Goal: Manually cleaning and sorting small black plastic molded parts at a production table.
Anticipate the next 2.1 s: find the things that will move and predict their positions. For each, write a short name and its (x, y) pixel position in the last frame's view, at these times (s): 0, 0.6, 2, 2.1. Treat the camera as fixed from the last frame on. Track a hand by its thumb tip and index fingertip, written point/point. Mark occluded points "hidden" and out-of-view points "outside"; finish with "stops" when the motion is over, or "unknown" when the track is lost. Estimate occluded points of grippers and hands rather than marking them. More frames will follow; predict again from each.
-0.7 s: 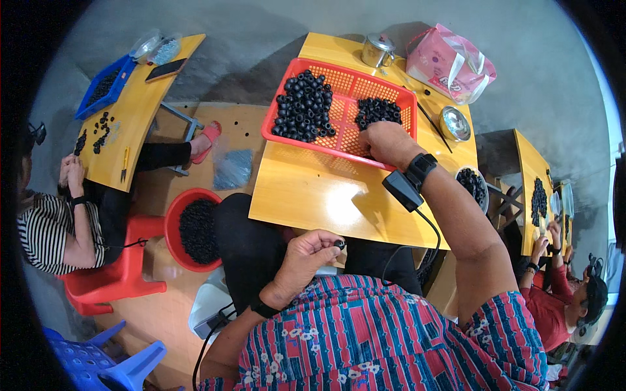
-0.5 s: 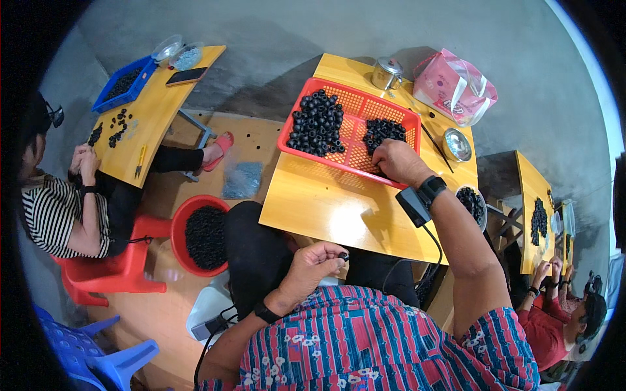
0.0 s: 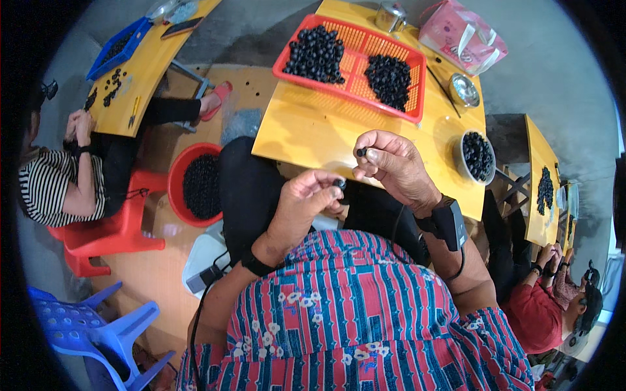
small black plastic part: (361, 152) (346, 183) (352, 188) (352, 187)
right hand: (370, 151)/(360, 147) (351, 186)/(344, 178) (358, 189)/(349, 176) (358, 188)/(348, 175)

